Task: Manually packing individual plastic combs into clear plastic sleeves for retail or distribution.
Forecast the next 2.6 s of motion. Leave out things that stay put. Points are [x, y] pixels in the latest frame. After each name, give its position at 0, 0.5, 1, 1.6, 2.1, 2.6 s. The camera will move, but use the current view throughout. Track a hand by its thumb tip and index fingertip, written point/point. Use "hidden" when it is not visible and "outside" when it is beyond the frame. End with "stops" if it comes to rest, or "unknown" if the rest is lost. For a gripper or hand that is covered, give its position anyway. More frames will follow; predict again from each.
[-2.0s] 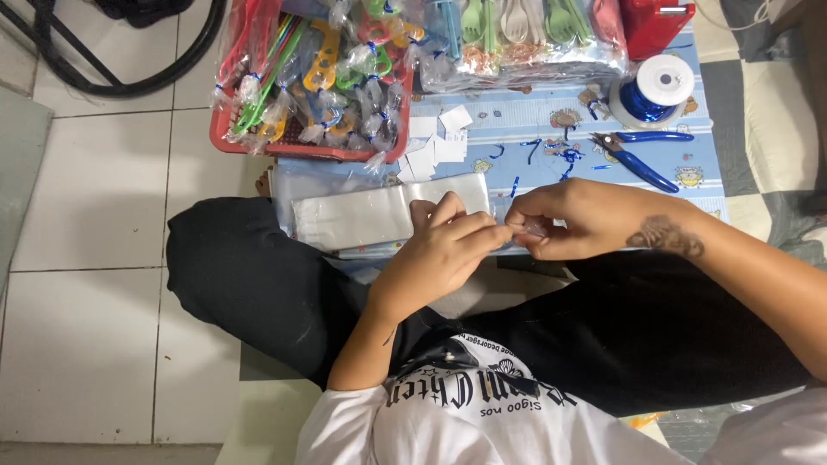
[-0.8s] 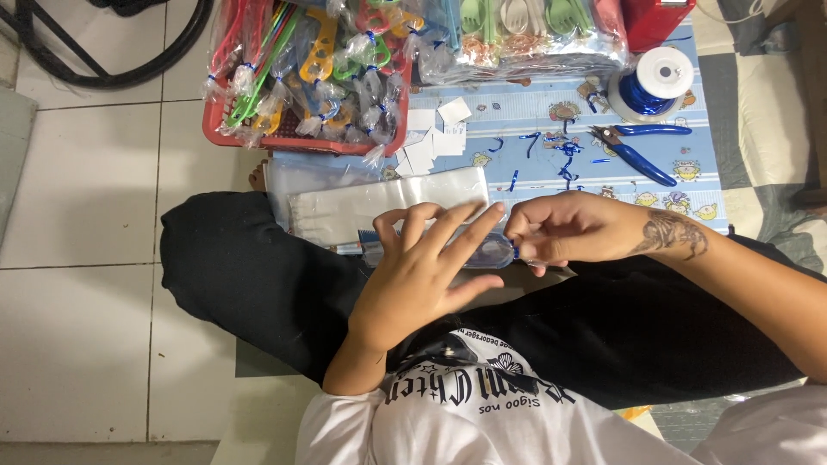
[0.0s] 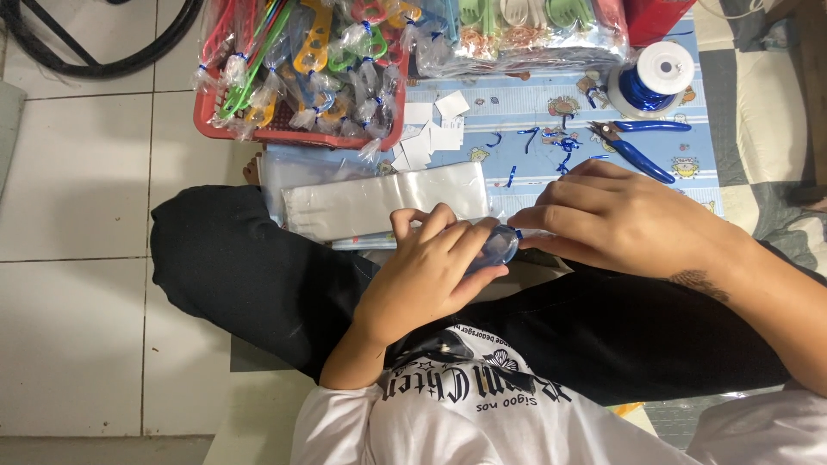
blue comb in a tied clear sleeve: [488, 249] [494, 265] [496, 283] [501, 286] [465, 306] [480, 257]
left hand: [508, 271]/[491, 227] [512, 290]/[496, 252] [505, 301]/[521, 274] [498, 300]/[504, 312] [501, 282]/[547, 280] [450, 289]/[449, 214]
right hand: [535, 245]/[526, 219] [546, 263]/[517, 241] [551, 287]/[521, 264] [545, 300]/[523, 280] [546, 275]/[526, 264] [580, 246]/[561, 237]

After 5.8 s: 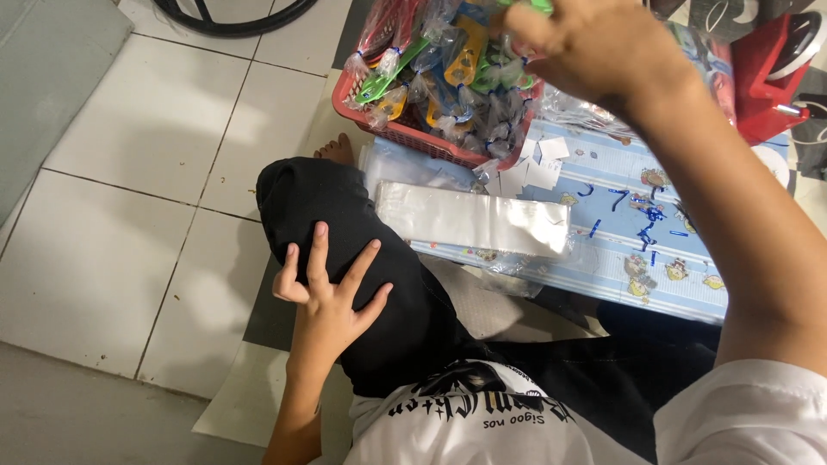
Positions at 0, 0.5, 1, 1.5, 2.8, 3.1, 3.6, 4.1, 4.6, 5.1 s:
green plastic comb: [385, 75] [385, 75] [385, 75] [385, 75] [385, 75] [385, 75] [385, 75] [385, 75] [385, 75] [416, 78]
clear plastic sleeve: hidden hidden hidden hidden [619, 313] [579, 321] [589, 308] [601, 298] [601, 310] [598, 328]
left hand: [387, 278]/[377, 244] [389, 277]/[378, 243] [389, 278]/[380, 244] [324, 149]/[331, 141] [537, 312]/[571, 307] [589, 268]/[650, 257] [620, 250]/[650, 223] [374, 80]/[388, 86] [359, 94]/[371, 70] [389, 122]/[377, 119]
right hand: [529, 54]/[514, 29] [505, 62]/[486, 52] [514, 211]/[484, 191] [598, 287]/[574, 253] [649, 350]/[605, 254] [608, 291]/[592, 275] [629, 274]/[618, 267] [627, 289]/[615, 285] [624, 300]/[613, 294] [628, 300]/[613, 295]

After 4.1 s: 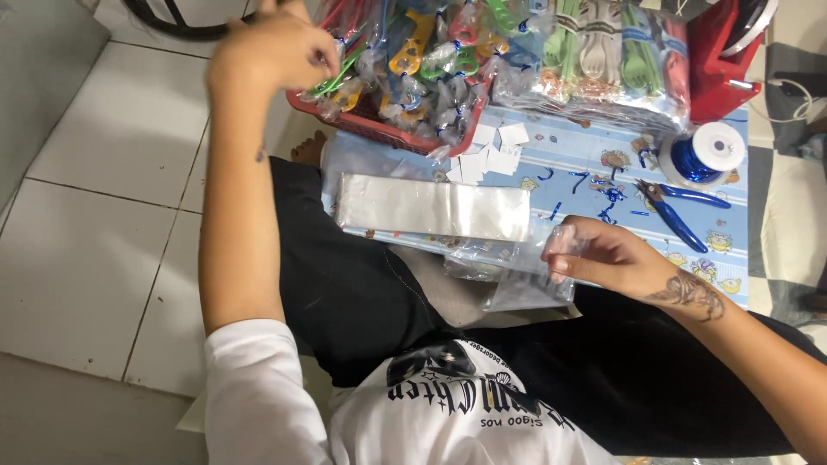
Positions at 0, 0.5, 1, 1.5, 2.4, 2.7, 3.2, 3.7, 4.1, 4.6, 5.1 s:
green plastic comb: [337, 79] [337, 79] [359, 69] [341, 82] [559, 130] [595, 138] [629, 179] [621, 171] [618, 170] [614, 172] [600, 182]
clear plastic sleeve: [535, 276] [536, 289] [532, 306] [540, 301] [536, 290] [517, 282] [527, 275] [539, 280] [545, 289] [546, 299] [541, 274]
left hand: [312, 72]/[330, 78] [304, 88]/[318, 63] [333, 114]/[320, 111] [329, 79]/[306, 78] [508, 37]/outside [583, 46]/[625, 10] [639, 104]/[683, 98] [617, 93]/[681, 97] [624, 93]/[660, 102] [607, 112]/[658, 118] [547, 135]/[622, 106]
right hand: [559, 266]/[547, 263] [558, 277]/[547, 272] [559, 277]/[545, 273] [570, 269]/[556, 263] [558, 274]/[544, 267] [559, 277]/[549, 267] [560, 274]/[548, 258] [562, 271]/[553, 260] [561, 273]/[557, 264] [562, 271]/[559, 262] [565, 259]/[555, 247]

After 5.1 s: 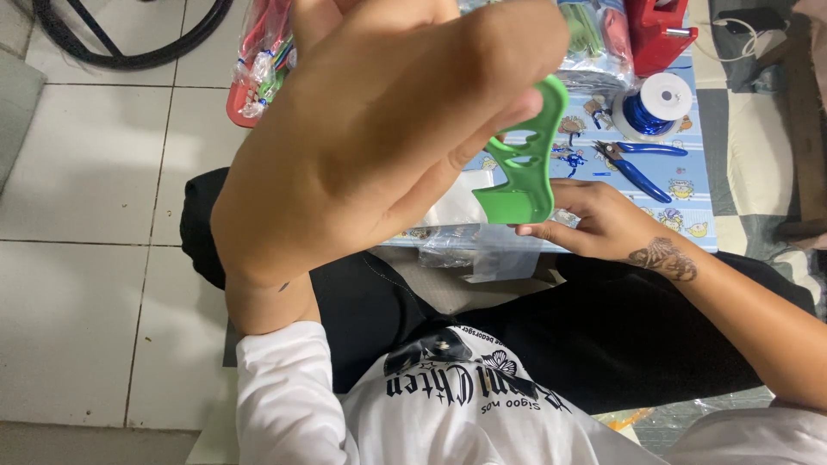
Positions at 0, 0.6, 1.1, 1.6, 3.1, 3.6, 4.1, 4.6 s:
green plastic comb: [526, 159] [561, 182] [560, 186] [555, 182] [506, 130] [520, 167] [533, 201] [556, 209]
clear plastic sleeve: [507, 253] [491, 254] [494, 258] [502, 253] [530, 269] [521, 261] [520, 261] [507, 246]
left hand: [454, 123]/[515, 85] [523, 113]/[608, 106] [530, 88]/[620, 98] [511, 91]/[602, 92] [509, 93]/[598, 133] [503, 117]/[586, 154] [508, 126]/[586, 165] [584, 118]/[657, 129]
right hand: [526, 235]/[516, 225] [527, 239]/[512, 226] [529, 238]/[515, 228] [528, 241]/[521, 234] [534, 237]/[531, 229] [539, 223]/[531, 215] [538, 223]/[526, 203] [537, 229]/[522, 201]

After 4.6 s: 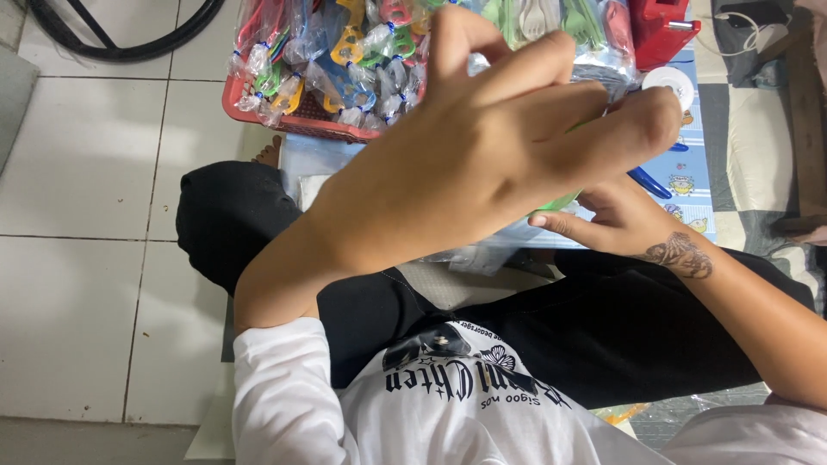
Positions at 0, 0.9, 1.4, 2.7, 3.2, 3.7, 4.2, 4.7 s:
green plastic comb: [558, 201] [547, 224] [406, 130] [424, 192] [433, 219] [434, 214] [441, 224] [451, 221]
clear plastic sleeve: [507, 240] [558, 216] [406, 116] [430, 187] [441, 213] [442, 209] [452, 217] [463, 213]
small white paper label: hidden hidden hidden [571, 172] [597, 111] [544, 155] [534, 162] [525, 170]
left hand: [587, 108]/[664, 119] [521, 232]/[539, 151] [436, 124]/[470, 136] [462, 180]/[450, 184] [476, 208]/[445, 202] [479, 209]/[459, 209] [492, 212]/[461, 200] [503, 207]/[477, 205]
right hand: [537, 223]/[522, 195] [602, 186]/[595, 172] [551, 71]/[526, 60] [591, 187]/[591, 166] [621, 127]/[627, 96] [570, 166]/[560, 139] [565, 163]/[557, 135] [585, 174]/[547, 158]

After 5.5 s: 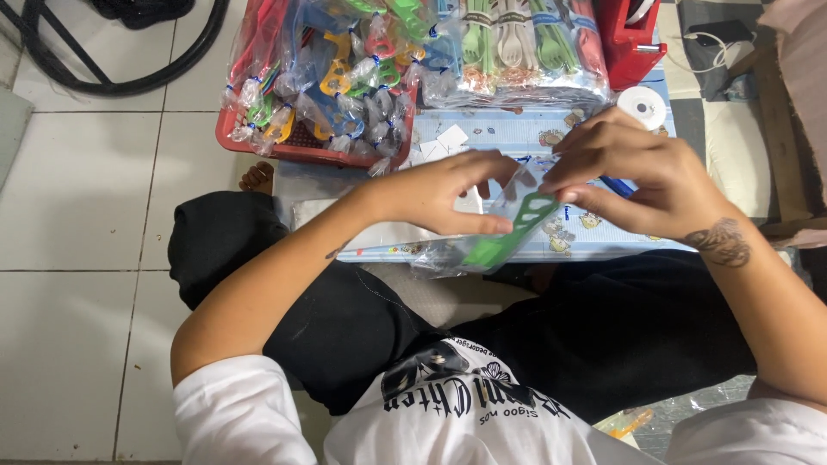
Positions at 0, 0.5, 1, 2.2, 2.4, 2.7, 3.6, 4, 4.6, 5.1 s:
green plastic comb: [512, 230] [480, 219] [520, 255] [463, 235] [459, 235] [455, 233] [463, 236] [466, 234] [459, 228] [469, 232]
clear plastic sleeve: [509, 222] [488, 212] [517, 252] [463, 228] [459, 228] [455, 227] [463, 231] [465, 229] [462, 219] [469, 227]
left hand: [509, 228]/[527, 194] [500, 187]/[515, 185] [490, 252]/[500, 229] [468, 186]/[463, 179] [467, 186]/[463, 183] [466, 190]/[459, 188] [466, 196]/[464, 167] [463, 193]/[468, 184] [453, 186]/[457, 177] [461, 192]/[459, 186]
right hand: [564, 202]/[547, 187] [556, 189]/[545, 151] [554, 267]/[562, 254] [481, 187]/[489, 180] [485, 186]/[498, 176] [482, 187]/[490, 176] [484, 194]/[492, 189] [484, 198]/[499, 185] [489, 195]/[507, 178] [481, 191]/[490, 184]

